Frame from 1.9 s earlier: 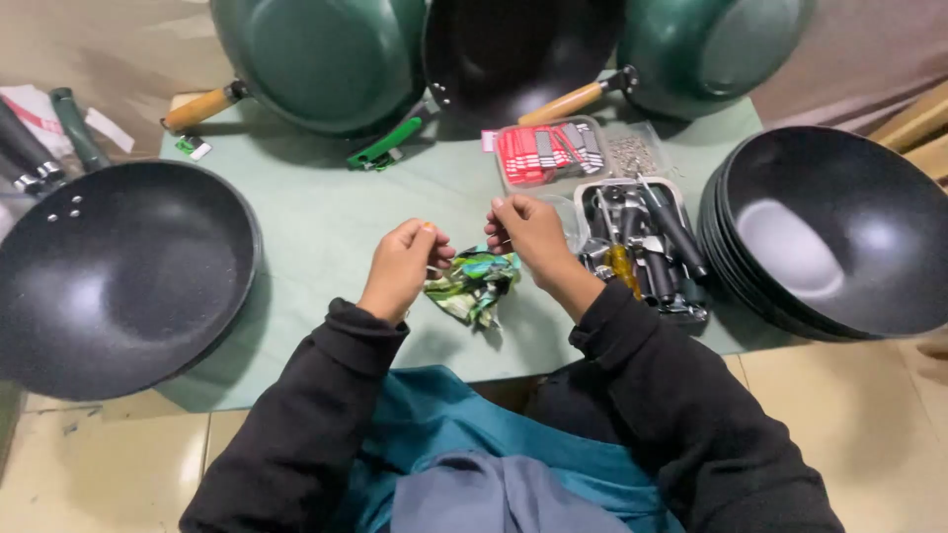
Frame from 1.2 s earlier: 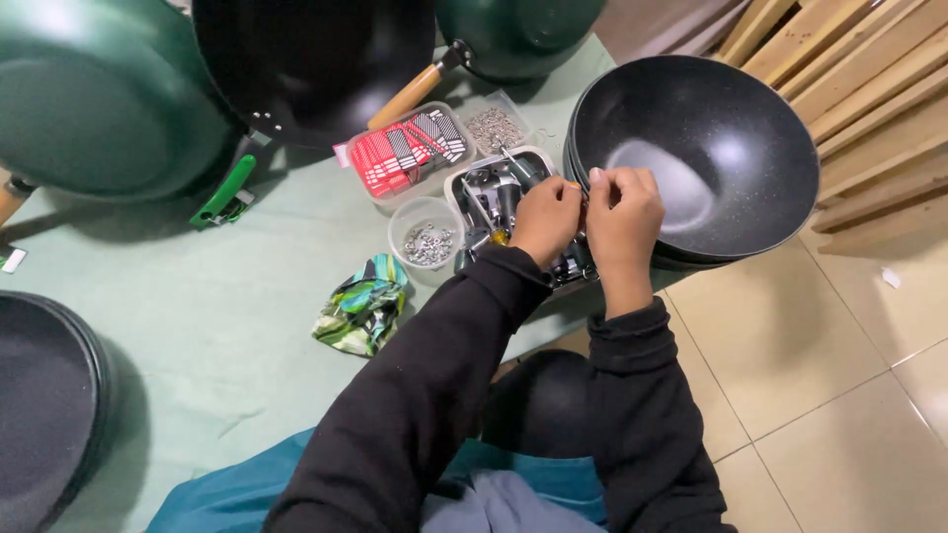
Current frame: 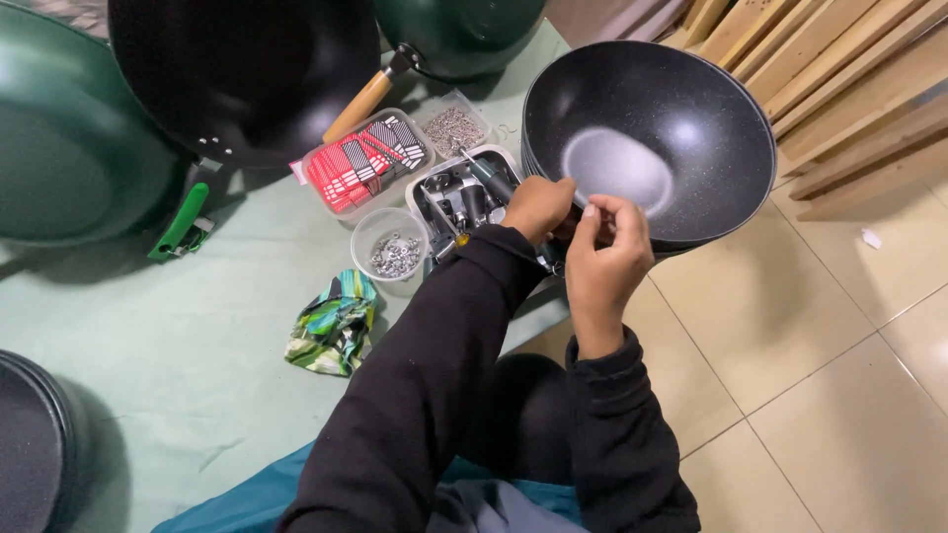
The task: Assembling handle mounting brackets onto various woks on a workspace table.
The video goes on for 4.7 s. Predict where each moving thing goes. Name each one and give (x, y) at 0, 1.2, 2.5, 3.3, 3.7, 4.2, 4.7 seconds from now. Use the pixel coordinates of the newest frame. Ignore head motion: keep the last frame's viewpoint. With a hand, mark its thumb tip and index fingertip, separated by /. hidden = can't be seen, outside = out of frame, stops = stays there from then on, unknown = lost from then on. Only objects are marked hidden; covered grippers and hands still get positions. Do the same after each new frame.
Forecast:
black speckled wok without handle: (649, 142) (637, 119) (555, 78) (286, 171) (219, 266) (211, 314) (230, 319)
left hand: (574, 184)/(563, 206) (554, 192)/(557, 226) (466, 210)/(480, 251) (333, 319)/(367, 349) (288, 382)/(326, 402) (273, 410)/(309, 427) (277, 414)/(306, 427)
right hand: (596, 210)/(594, 201) (583, 195)/(569, 223) (529, 217)/(542, 231) (379, 289)/(387, 304) (328, 350)/(337, 361) (300, 382)/(310, 394) (300, 391)/(309, 408)

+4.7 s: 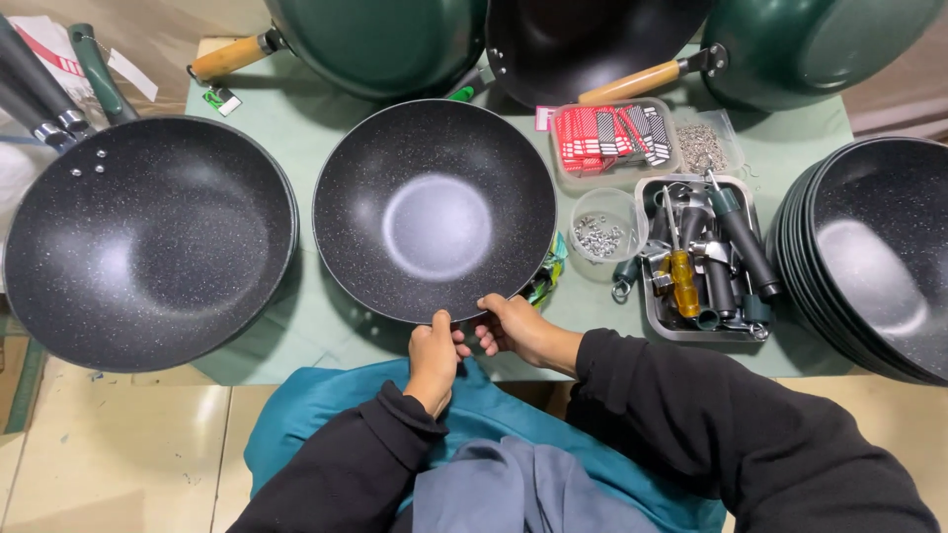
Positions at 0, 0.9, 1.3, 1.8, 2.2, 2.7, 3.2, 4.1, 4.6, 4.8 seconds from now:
black speckled wok without handle: (434, 212) (435, 204) (435, 201) (435, 197) stops
green patterned cloth: (547, 274) (533, 294) (531, 292) (536, 298) (577, 312) (625, 282) stops
chrome handle mounting bracket: hidden hidden hidden hidden hidden hidden (651, 246) (647, 248) (668, 238) (685, 224)
left hand: (446, 314)/(462, 338) (424, 314)/(398, 298) (408, 304)/(378, 289) (398, 295)/(378, 283) (395, 282)/(372, 266) (463, 269)/(436, 223) (640, 264)/(642, 259) (649, 254)/(646, 252) (651, 267)/(648, 239) (663, 269)/(664, 240)
right hand: (477, 306)/(474, 324) (550, 260)/(551, 259) (543, 272)/(550, 262) (548, 273)/(550, 262) (572, 272)/(562, 265) (705, 214)/(684, 208) (658, 252)/(656, 238) (646, 260)/(662, 240) (654, 247)/(682, 242) (676, 231)/(703, 230)

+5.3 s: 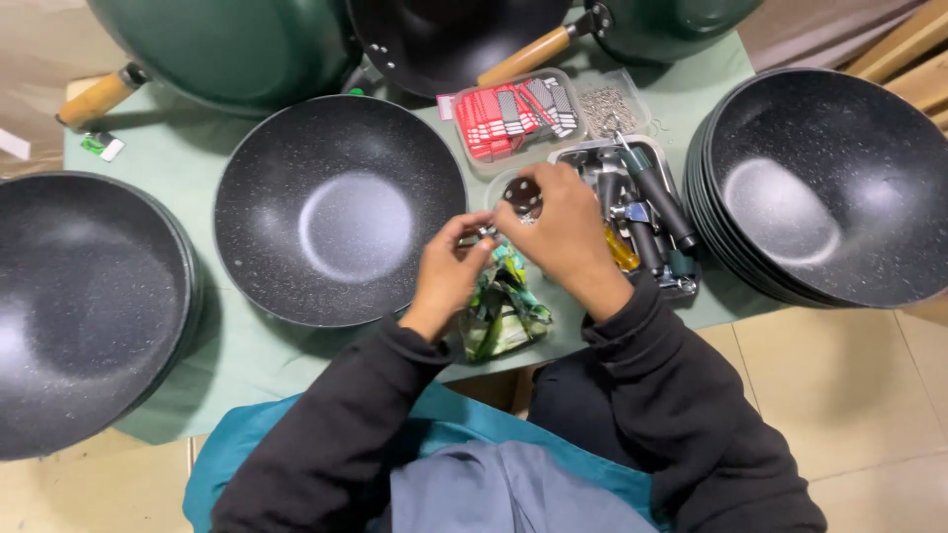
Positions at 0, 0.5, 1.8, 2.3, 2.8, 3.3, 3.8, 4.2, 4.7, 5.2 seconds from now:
chrome handle mounting bracket: (512, 203) (367, 242) (346, 240) (345, 240) (355, 229) (365, 230) (369, 230) (347, 226) (338, 233) (372, 252)
left hand: (492, 243)/(491, 213) (348, 239)/(343, 226) (362, 268)/(341, 244) (359, 266)/(340, 244) (348, 257)/(328, 219) (350, 252)/(349, 233) (338, 242)/(361, 233) (342, 241)/(360, 236) (331, 240)/(345, 240) (352, 248)/(361, 243)
right hand: (499, 206)/(521, 178) (390, 246)/(397, 239) (364, 245)/(342, 232) (364, 243)/(340, 233) (359, 243)/(365, 250) (375, 221)/(371, 215) (367, 230)/(378, 212) (367, 232)/(387, 244) (353, 249)/(368, 255) (379, 233)/(381, 222)

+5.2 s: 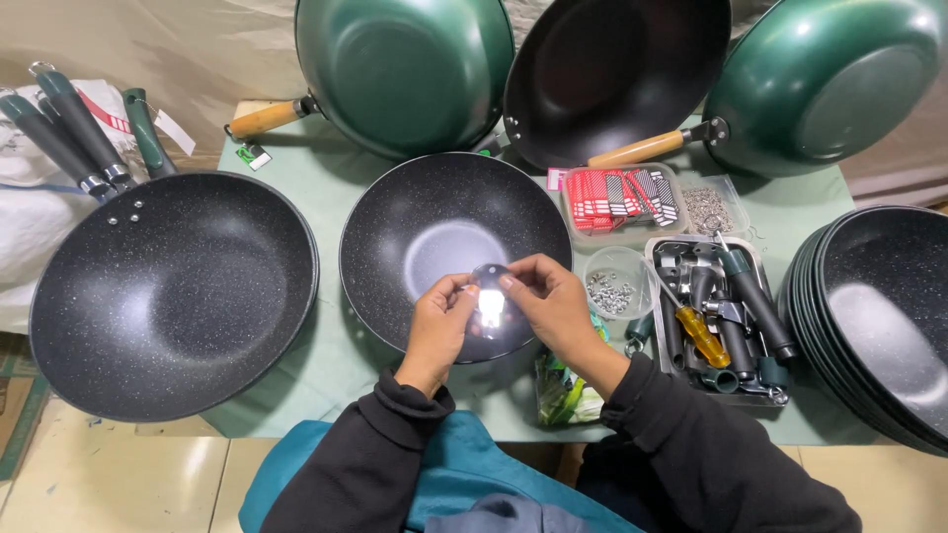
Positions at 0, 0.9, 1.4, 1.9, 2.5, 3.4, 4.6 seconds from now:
black speckled wok without handle: (455, 253) (455, 253) (455, 253) (455, 253) (463, 258) (475, 266) (479, 258)
chrome handle mounting bracket: (490, 296) (489, 285) (479, 288) (440, 257) (404, 259) (347, 304) (346, 293)
left hand: (473, 289)/(481, 286) (500, 306)/(480, 258) (488, 304)/(480, 251) (443, 274)/(461, 274) (411, 277)/(420, 273) (352, 308)/(347, 292) (361, 290)/(346, 288)
right hand: (503, 281)/(506, 271) (506, 278)/(511, 274) (488, 289)/(497, 278) (489, 292)/(484, 269) (497, 374)/(500, 348) (509, 382)/(510, 354) (503, 373)/(507, 350)

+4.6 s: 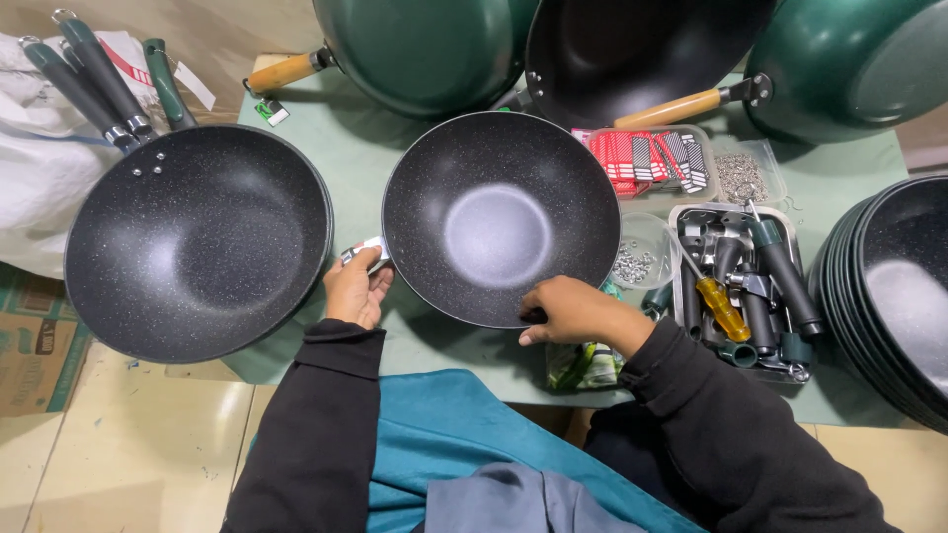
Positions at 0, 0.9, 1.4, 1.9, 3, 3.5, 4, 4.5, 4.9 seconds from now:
chrome handle mounting bracket: (366, 253) (368, 230) stops
left hand: (381, 250)/(366, 248) (382, 229)/(388, 233) (383, 232)/(385, 236) (400, 233)/(391, 237) (405, 234)/(391, 231) (406, 233)/(392, 232) (403, 234)/(390, 231) (404, 232)/(392, 231) (396, 229)/(390, 230)
right hand: (520, 339)/(526, 316) (512, 336)/(515, 315) (512, 337)/(516, 314) (502, 326)/(509, 309) (626, 261)/(622, 253) (625, 265)/(625, 258) (640, 236)/(639, 232) (633, 238)/(637, 243) (640, 244)/(640, 248)

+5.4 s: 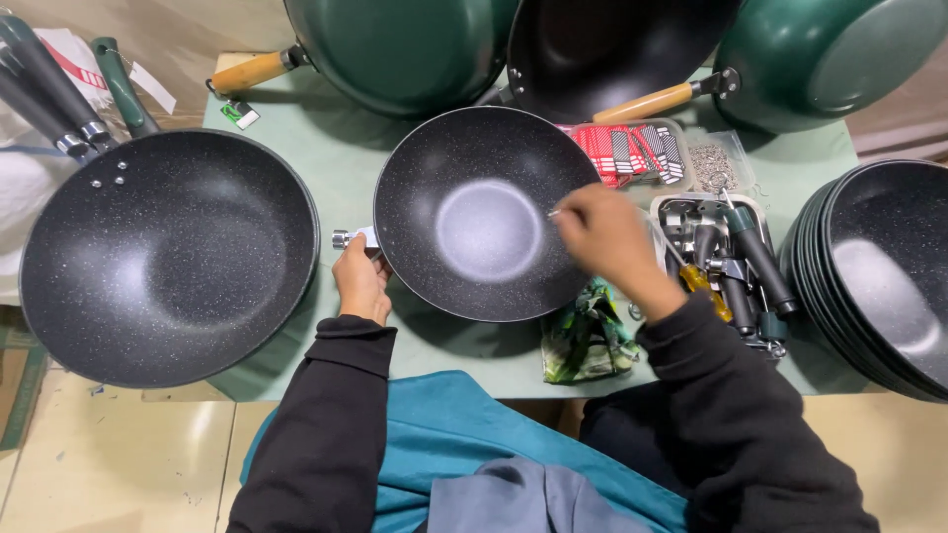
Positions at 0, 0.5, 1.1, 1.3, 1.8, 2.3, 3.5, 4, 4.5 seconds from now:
small silver screw: (554, 215) (483, 221) (407, 228) (408, 228) (398, 222) (394, 226) stops
right hand: (563, 214)/(558, 215) (387, 266)/(385, 264) (405, 219)/(405, 210) (412, 228)/(405, 217) (399, 224)/(395, 215) (399, 227)/(397, 219) stops

